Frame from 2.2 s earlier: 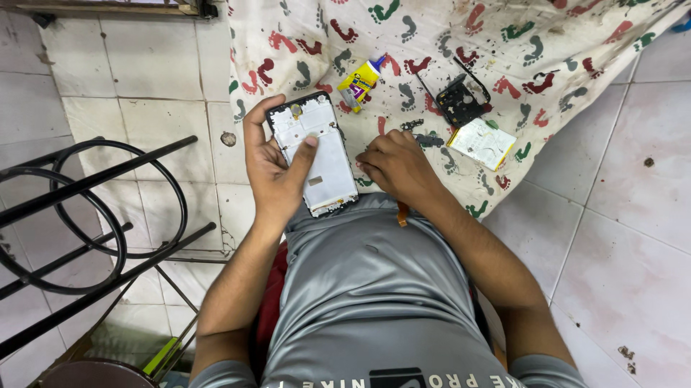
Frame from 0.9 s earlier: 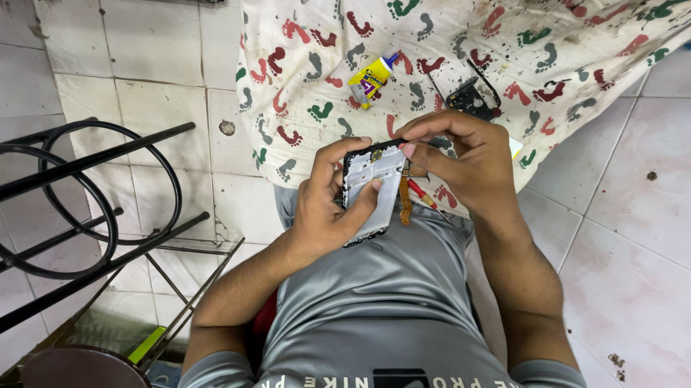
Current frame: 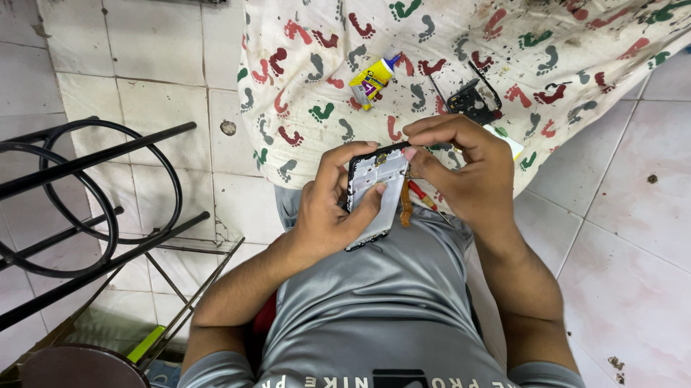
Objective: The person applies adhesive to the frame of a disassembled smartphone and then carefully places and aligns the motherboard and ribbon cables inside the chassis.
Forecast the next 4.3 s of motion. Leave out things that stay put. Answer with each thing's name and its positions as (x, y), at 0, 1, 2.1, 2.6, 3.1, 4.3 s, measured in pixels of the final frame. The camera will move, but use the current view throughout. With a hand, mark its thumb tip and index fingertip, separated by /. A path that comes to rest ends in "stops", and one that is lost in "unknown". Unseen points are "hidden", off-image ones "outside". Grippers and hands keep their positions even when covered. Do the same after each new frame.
smartphone chassis with silver inner plate: (377, 195) (383, 203) (383, 202) (344, 160) (350, 161) (340, 146)
motherboard with orange ribbon cable: (408, 194) (408, 194) (408, 194) (408, 194) (408, 194) (462, 171)
small charging sub-board on a thin wire: (425, 129) (425, 129) (425, 129) (425, 129) (420, 130) (528, 209)
left hand: (378, 189)/(366, 144) (385, 199)/(379, 155) (386, 197)/(379, 155) (345, 139)/(328, 98) (353, 143)/(336, 101) (337, 127)/(313, 89)
right hand: (412, 155)/(414, 138) (421, 169)/(420, 147) (418, 166)/(417, 148) (437, 149)/(442, 131) (424, 130)/(422, 114) (520, 207)/(529, 201)

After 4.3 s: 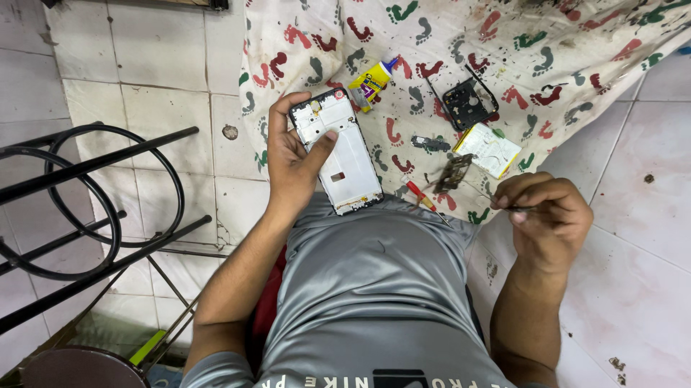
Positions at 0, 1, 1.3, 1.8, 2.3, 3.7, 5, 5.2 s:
smartphone chassis with silver inner plate: (336, 151) (380, 163) (383, 162) (432, 199) (460, 233) (451, 198) (418, 187) (410, 185)
motherboard with orange ribbon cable: (453, 174) (474, 143) (474, 143) (474, 143) (421, 189) (407, 122) (375, 202) (373, 212)
small charging sub-board on a thin wire: (520, 209) (439, 179) (438, 176) (492, 182) (533, 215) (514, 175) (460, 157) (446, 146)
left hand: (332, 132)/(307, 95) (361, 148)/(330, 133) (362, 149)/(332, 136) (397, 173)/(401, 153) (451, 199)/(470, 198) (401, 122)/(398, 121) (374, 196)/(362, 190) (389, 144)/(388, 121)
right hand: (515, 208)/(524, 202) (440, 191)/(450, 169) (439, 186)/(445, 166) (488, 191)/(496, 168) (526, 219)/(534, 195) (509, 184)/(514, 157) (457, 166)/(452, 145) (448, 151)/(438, 131)

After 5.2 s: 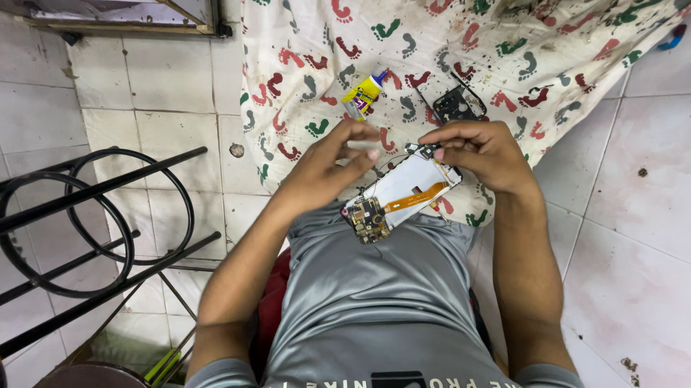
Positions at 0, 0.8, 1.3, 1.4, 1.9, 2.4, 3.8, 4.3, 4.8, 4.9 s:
smartphone chassis with silver inner plate: (402, 192) (381, 201) (384, 203) (383, 204) (379, 204) (373, 203) stops
motherboard with orange ribbon cable: (368, 220) (362, 238) (363, 243) (363, 244) (360, 242) stops
small charging sub-board on a thin wire: (428, 152) (391, 156) (394, 161) (394, 163) (388, 162) (380, 162) stops
left hand: (377, 152)/(376, 132) (381, 169)/(392, 144) (386, 175)/(389, 148) (387, 174)/(390, 151) (383, 165)/(383, 155) (368, 167)/(374, 147) (366, 164)/(376, 146) (364, 168)/(376, 147) stops
right hand: (437, 158)/(426, 140) (401, 176)/(406, 155) (411, 171)/(416, 159) (412, 173)/(416, 159) (414, 177)/(411, 161) (393, 175)/(395, 155) (400, 170)/(400, 162) stops

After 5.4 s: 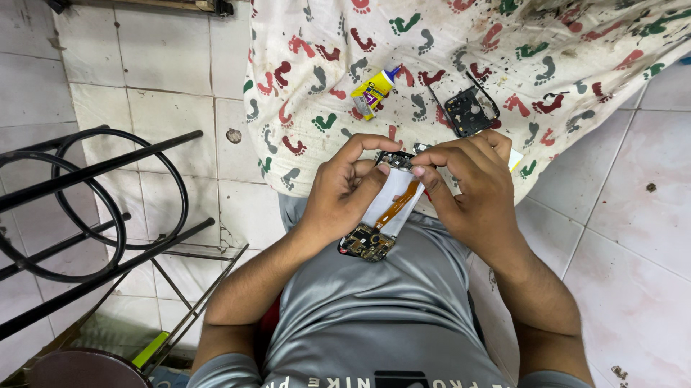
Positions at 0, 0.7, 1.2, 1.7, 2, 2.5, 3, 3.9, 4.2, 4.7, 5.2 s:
smartphone chassis with silver inner plate: (385, 206) (383, 209) (386, 214) (390, 216) (393, 218) (403, 217) (403, 221) (398, 223) (395, 214) stops
motherboard with orange ribbon cable: (367, 242) (367, 246) (367, 250) (369, 252) (374, 254) (387, 252) (390, 252) (382, 254) (371, 248) (368, 244) (367, 243)
small charging sub-board on a thin wire: (397, 161) (394, 164) (395, 176) (399, 181) (402, 186) (408, 201) (409, 211) (407, 201) (403, 176) stops
left hand: (383, 169)/(393, 147) (387, 169)/(388, 156) (389, 180)/(397, 161) (392, 184)/(395, 164) (391, 187)/(395, 168) (396, 203)/(398, 185) (397, 210)/(400, 192) (397, 199)/(407, 181) (378, 192)/(400, 163) (378, 195)/(373, 179) (378, 185)/(367, 184)
right hand: (417, 170)/(419, 163) (413, 172)/(411, 157) (410, 181)/(409, 165) (415, 186)/(410, 170) (415, 199)/(412, 170) (421, 205)/(421, 178) (422, 216)/(424, 188) (420, 207)/(423, 185) (420, 188)/(422, 169) (420, 182)/(422, 163) (417, 184)/(419, 164)

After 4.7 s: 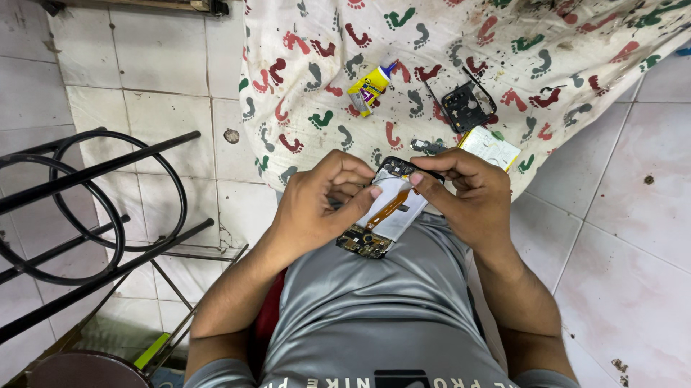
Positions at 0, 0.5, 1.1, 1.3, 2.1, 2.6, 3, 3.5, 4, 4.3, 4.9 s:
smartphone chassis with silver inner plate: (389, 208) (389, 209) (392, 213) (392, 213) (390, 218) (390, 217) (393, 217) (398, 216) (402, 213) (406, 209) (413, 202)
motherboard with orange ribbon cable: (365, 241) (364, 241) (366, 244) (366, 245) (363, 245) (364, 244) (365, 244) (369, 246) (371, 244) (373, 239) (378, 228)
small charging sub-board on a thin wire: (398, 167) (397, 169) (407, 179) (408, 182) (409, 190) (410, 187) (410, 186) (419, 179) (428, 175) (435, 169) (453, 162)
left hand: (374, 193)/(370, 177) (374, 182)/(363, 181) (377, 195)/(373, 195) (378, 197)/(375, 197) (385, 197)/(383, 195) (378, 193)/(383, 192) (376, 200)/(387, 187) (374, 213)/(397, 179) (377, 215)/(389, 198) (369, 223)/(382, 201) (365, 229)/(366, 208)
right hand: (416, 179)/(418, 160) (414, 181)/(415, 162) (400, 187)/(423, 177) (398, 190)/(426, 179) (401, 199)/(426, 186) (403, 196)/(429, 183) (403, 195)/(427, 183) (413, 188)/(433, 178) (422, 184)/(443, 174) (428, 178)/(447, 171) (447, 167)/(466, 163)

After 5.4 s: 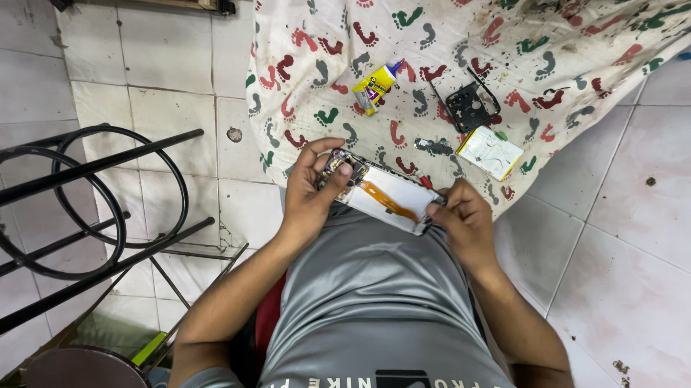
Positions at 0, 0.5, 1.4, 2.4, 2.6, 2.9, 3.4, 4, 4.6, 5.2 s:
smartphone chassis with silver inner plate: (381, 193) (388, 207) (387, 208) (387, 208) (387, 208) (388, 208) (388, 208) (408, 209) stops
motherboard with orange ribbon cable: (342, 174) (387, 165) (394, 166) (388, 165) (389, 164) (390, 163) (387, 162) (397, 171) (413, 173) (413, 173)
small charging sub-board on a thin wire: (436, 203) (402, 254) (399, 257) (403, 255) (404, 255) (405, 254) (406, 253) (431, 254) (425, 258) (423, 261)
small dark plastic speaker cover: (434, 147) (434, 147) (434, 147) (434, 147) (434, 147) (434, 147) (433, 148) (427, 96) stops
left hand: (351, 169)/(345, 145) (410, 175)/(417, 152) (409, 193)/(414, 154) (406, 189)/(405, 153) (406, 188)/(405, 153) (407, 188)/(406, 152) (408, 187)/(406, 151) (393, 197)/(410, 137) (388, 202)/(429, 152) (393, 196)/(433, 151)
right hand: (429, 205)/(448, 208) (420, 183)/(420, 168) (425, 173)/(421, 173) (424, 175)/(417, 154) (422, 175)/(416, 158) (423, 174)/(415, 157) (437, 157)/(436, 135) (427, 174)/(432, 158) (443, 170)/(447, 158) (444, 176)/(448, 165)

